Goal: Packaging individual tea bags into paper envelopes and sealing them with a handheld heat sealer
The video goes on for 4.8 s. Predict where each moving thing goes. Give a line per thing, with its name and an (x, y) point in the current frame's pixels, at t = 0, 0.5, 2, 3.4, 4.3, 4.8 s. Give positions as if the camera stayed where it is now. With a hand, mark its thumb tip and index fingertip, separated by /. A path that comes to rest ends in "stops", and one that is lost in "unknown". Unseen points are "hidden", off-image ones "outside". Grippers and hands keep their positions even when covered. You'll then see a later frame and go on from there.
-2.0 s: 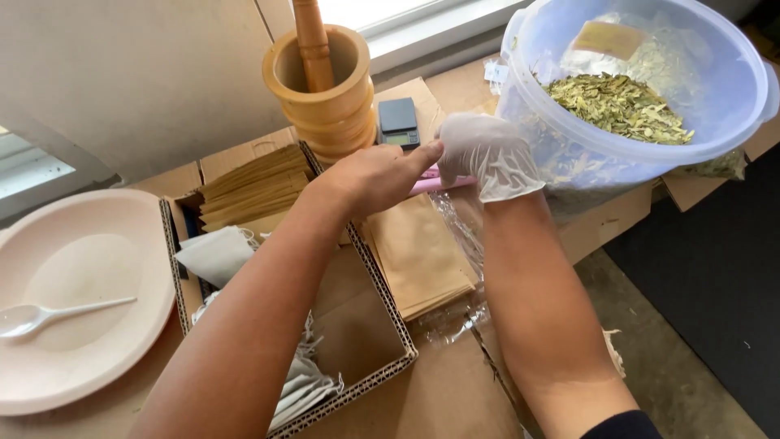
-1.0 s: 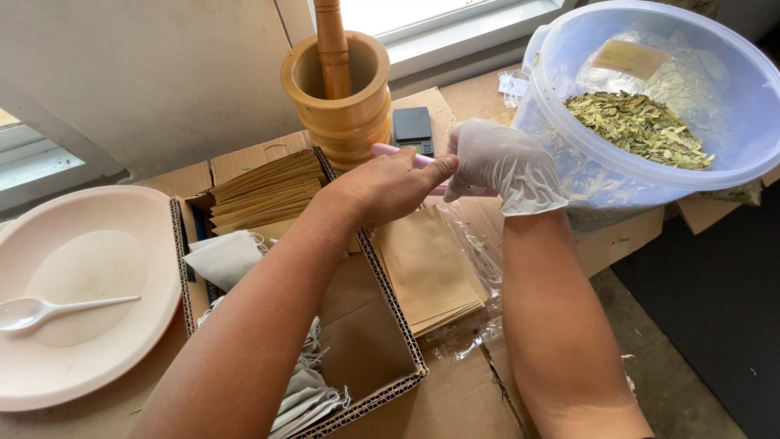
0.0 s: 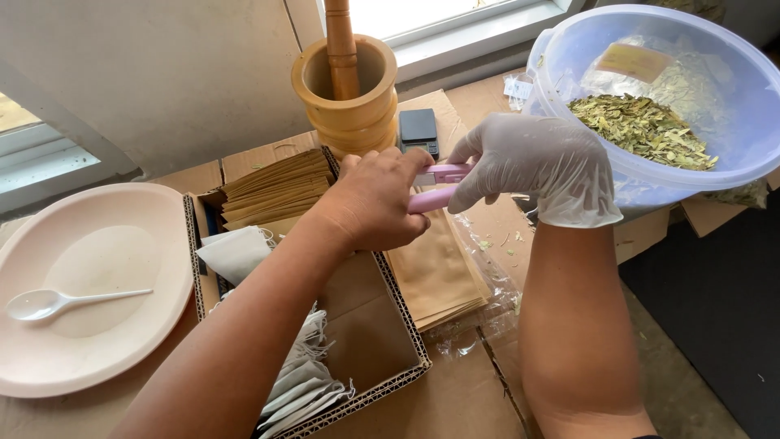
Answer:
pink handheld heat sealer: (441, 187) (388, 194) (327, 207) (303, 216) (298, 210) (299, 204)
white tea bag: (234, 252) (234, 252) (302, 237) (292, 244) (291, 240) (295, 233)
left hand: (427, 224)/(428, 164) (366, 256)/(348, 162) (272, 241)/(261, 232) (278, 243)/(245, 227) (274, 242)/(231, 225) (279, 226)/(272, 207)
right hand: (445, 225)/(448, 177) (405, 226)/(386, 173) (339, 229)/(346, 213) (305, 237)/(289, 209) (313, 228)/(282, 194) (307, 214)/(299, 208)

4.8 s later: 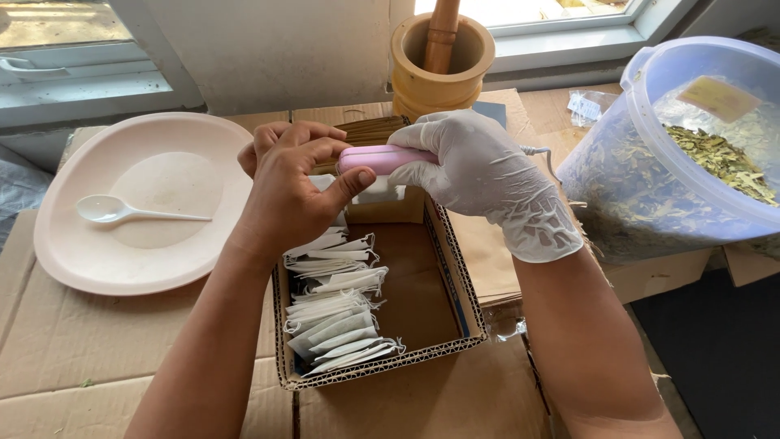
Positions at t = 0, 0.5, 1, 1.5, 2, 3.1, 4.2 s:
pink handheld heat sealer: (392, 159) (385, 151) (385, 144) (380, 140) (375, 146) (375, 148) (372, 151)
white tea bag: (378, 187) (373, 182) (372, 174) (369, 176) (362, 178) (363, 181) (364, 187)
left hand: (372, 175)/(361, 158) (362, 164)/(346, 146) (374, 183)/(338, 134) (372, 180)/(341, 178) (370, 182)/(350, 154) (377, 195)/(345, 157) (345, 167)/(339, 156)
right hand: (400, 169)/(390, 163) (393, 164)/(385, 143) (385, 150)/(391, 151) (385, 150)/(382, 140) (380, 156)/(378, 132) (380, 159)/(376, 142) (372, 166)/(370, 148)

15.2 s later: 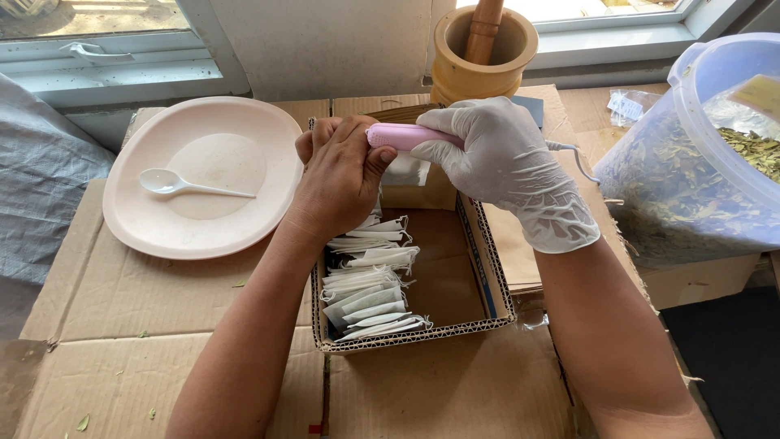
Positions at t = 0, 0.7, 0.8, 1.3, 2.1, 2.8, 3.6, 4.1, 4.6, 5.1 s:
pink handheld heat sealer: (414, 137) (429, 158) (432, 158) (473, 130) (527, 148) (518, 155) (520, 177) (514, 198) (517, 205) (494, 204)
white tea bag: (405, 171) (423, 191) (433, 202) stops
left hand: (393, 149)/(380, 148) (408, 182)/(391, 123) (409, 184)/(392, 126) (430, 161)/(419, 119) (516, 154)/(495, 151) (515, 161)/(500, 158) (505, 173)/(488, 173) (502, 187)/(483, 191) (510, 184)/(487, 188) (513, 171)/(494, 177)
right hand: (417, 145)/(410, 128) (433, 172)/(422, 141) (433, 174)/(423, 139) (466, 157)/(487, 144) (524, 170)/(532, 164) (510, 180)/(513, 156) (531, 188)/(526, 174) (524, 216)/(511, 190) (508, 224)/(510, 187) (515, 190)/(511, 164)

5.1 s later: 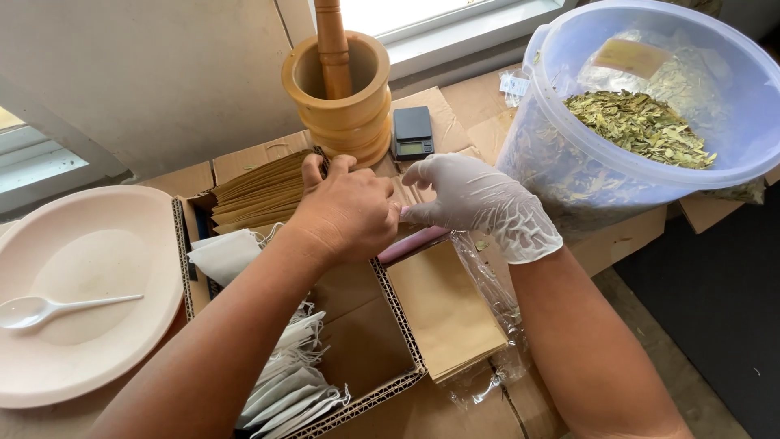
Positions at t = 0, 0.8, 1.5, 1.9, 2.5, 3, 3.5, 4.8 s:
white tea bag: (334, 246) (334, 246) (323, 242) (326, 242) (308, 242) (308, 242) hidden hidden
brown paper envelope: (446, 305) (446, 305) (446, 305) (446, 305) (446, 305) (442, 292) (432, 262) (265, 267)
left hand: (391, 202)/(384, 206) (273, 255)/(268, 233) (309, 245)/(292, 231) (323, 252)/(313, 241) (411, 264)/(420, 172) (411, 245)/(411, 223) (408, 224)/(406, 210) (274, 282)/(182, 212)
right hand: (409, 214)/(402, 185) (303, 249)/(296, 214) (343, 243)/(312, 233) (352, 244)/(329, 235) (413, 220)/(414, 219) (428, 226)/(428, 222) (429, 230)/(427, 223) (304, 225)/(298, 184)

